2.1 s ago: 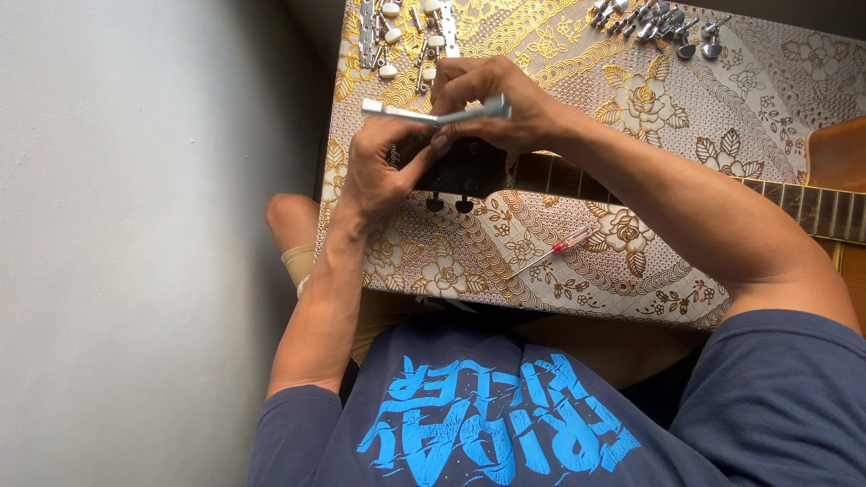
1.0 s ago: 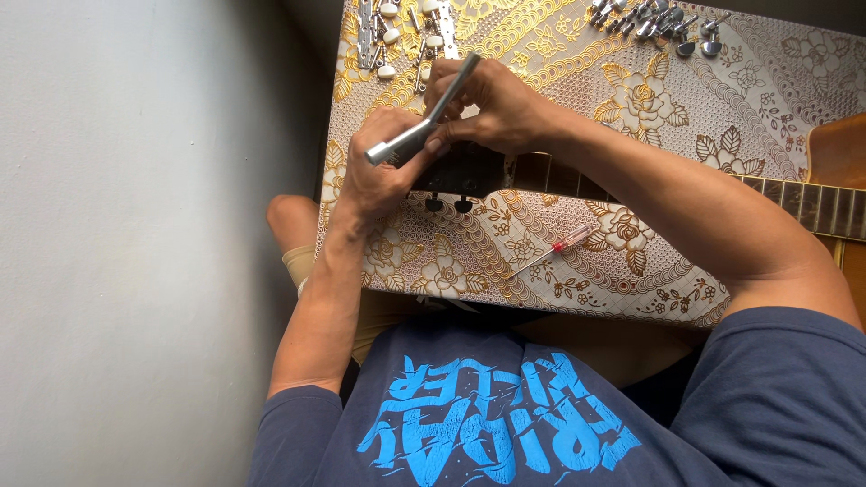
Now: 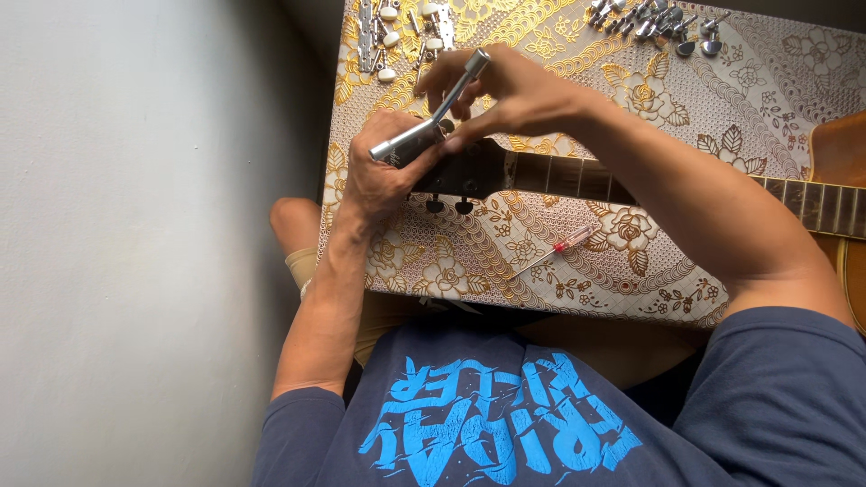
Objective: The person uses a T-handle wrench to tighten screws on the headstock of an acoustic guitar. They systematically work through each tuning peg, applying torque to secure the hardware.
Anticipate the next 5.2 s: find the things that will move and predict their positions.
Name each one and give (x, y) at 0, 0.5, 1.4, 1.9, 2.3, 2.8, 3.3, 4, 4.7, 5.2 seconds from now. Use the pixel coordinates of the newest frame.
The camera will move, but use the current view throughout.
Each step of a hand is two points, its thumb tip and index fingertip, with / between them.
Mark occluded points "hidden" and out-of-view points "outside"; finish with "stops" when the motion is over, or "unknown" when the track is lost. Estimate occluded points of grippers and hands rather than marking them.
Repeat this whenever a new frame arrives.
silver Y-shaped socket wrench: (434, 122) (430, 129) (435, 105) (438, 115) (423, 119) (434, 122) (442, 138) stops
left hand: (444, 145)/(435, 131) (447, 150)/(435, 138) (433, 151)/(435, 142) (426, 151)/(424, 147) (426, 150)/(425, 145) (447, 160)/(438, 150) (437, 157)/(438, 153) stops
right hand: (449, 147)/(422, 103) (423, 122)/(451, 127) (471, 94)/(462, 109) (449, 141)/(424, 135) (430, 139)/(442, 137) (446, 148)/(423, 128) (437, 162)/(440, 146) (449, 158)/(422, 157) (459, 136)/(448, 142) (449, 131)/(443, 141)

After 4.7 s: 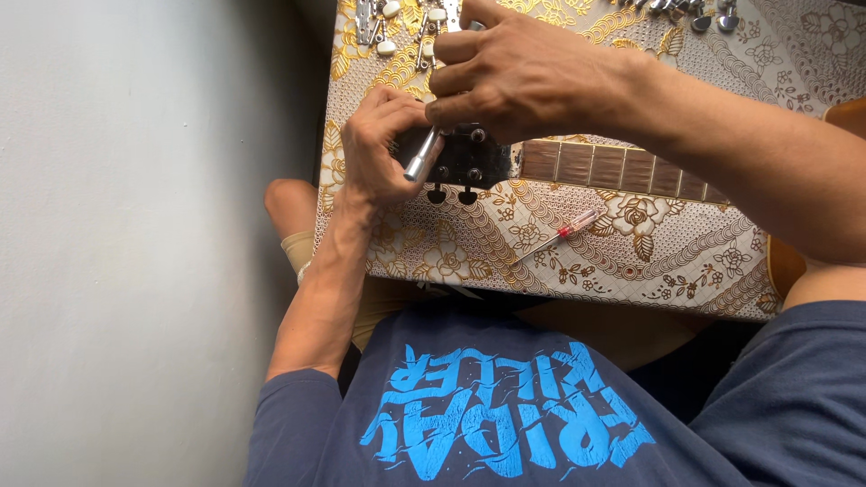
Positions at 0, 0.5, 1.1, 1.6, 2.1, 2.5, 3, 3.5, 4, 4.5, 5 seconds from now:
silver Y-shaped socket wrench: (444, 115) (445, 118) (443, 119) (443, 121) (442, 123) (443, 122) (442, 122) (441, 123) (441, 122) (453, 89) (509, 50)
right hand: (467, 112)/(455, 118) (456, 106)/(450, 116) (458, 109)/(460, 116) (465, 109)/(464, 118) (462, 110)/(463, 119) (465, 111)/(464, 119) (467, 108)/(470, 124) (467, 114)/(471, 125) (466, 119)/(468, 124) (454, 97)/(473, 82) (496, 42)/(495, 64)

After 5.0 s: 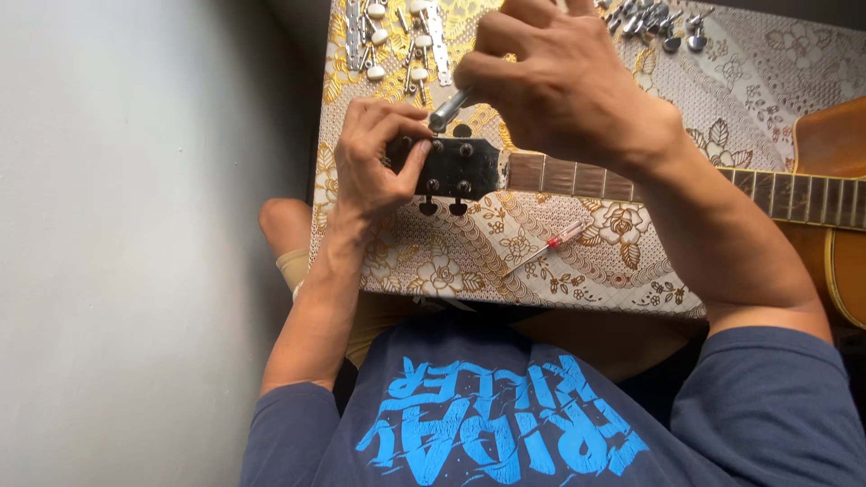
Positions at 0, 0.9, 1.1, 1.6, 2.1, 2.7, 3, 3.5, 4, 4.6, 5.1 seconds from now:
silver Y-shaped socket wrench: (490, 70) (435, 124) (426, 124) (427, 135) (431, 135) (429, 128) (424, 119) (422, 120) (438, 132) (432, 122) (432, 123)
left hand: (426, 141)/(422, 134) (422, 153)/(416, 113) (428, 155)/(416, 116) (429, 158)/(413, 114) (428, 157)/(413, 115) (431, 156)/(421, 130) (426, 155)/(419, 130) (431, 158)/(421, 141) stops
right hand: (477, 64)/(477, 83) (443, 130)/(430, 126) (438, 133)/(382, 117) (431, 130)/(423, 112) (433, 125)/(457, 125) (450, 141)/(398, 127) (437, 131)/(397, 128) (425, 127)/(391, 135) (456, 137)/(425, 149) (447, 140)/(433, 140) (449, 139)/(429, 140)

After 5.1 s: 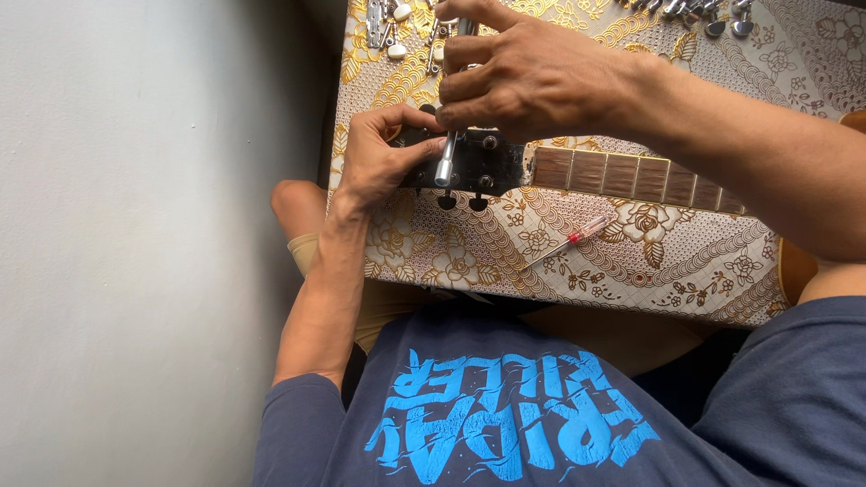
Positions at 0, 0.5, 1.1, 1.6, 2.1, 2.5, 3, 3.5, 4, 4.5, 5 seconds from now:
silver Y-shaped socket wrench: (455, 106) (456, 112) (446, 112) (578, 17) (429, 102) (420, 109) (416, 113) (422, 106) (425, 90) (416, 85) (414, 87)
left hand: (451, 143)/(442, 127) (449, 140)/(442, 127) (455, 141)/(443, 131) (418, 120)/(425, 117) (417, 121)/(414, 130) (401, 122)/(419, 108) (405, 109)/(420, 113) (406, 118)/(416, 118) (437, 120)/(424, 114) stops
right hand: (472, 123)/(450, 124) (464, 111)/(455, 121) (457, 103)/(457, 104) (575, 21)/(581, 12) (429, 76)/(432, 104) (411, 92)/(414, 109) (421, 97)/(388, 104) (426, 103)/(389, 107) (438, 121)/(390, 35) (426, 114)/(422, 107) (410, 123)/(432, 97)

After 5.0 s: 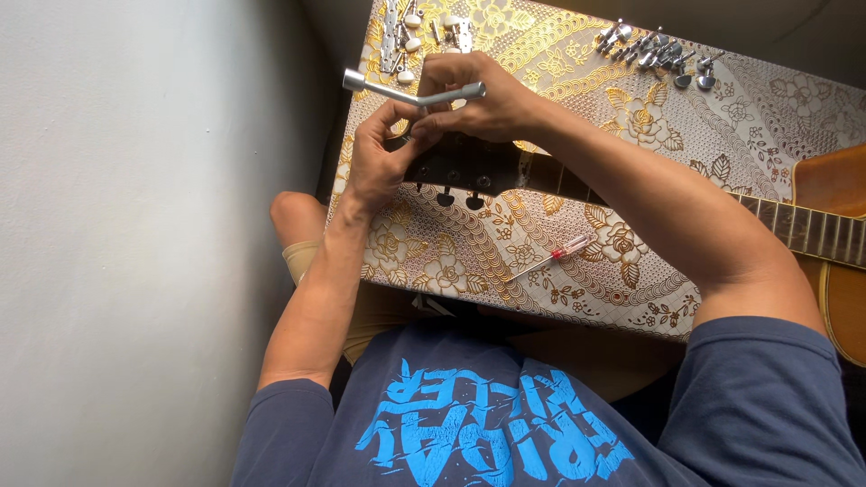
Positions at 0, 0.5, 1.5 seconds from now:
left hand: (437, 130)/(428, 126) (435, 131)/(431, 122) (432, 128)/(434, 106)

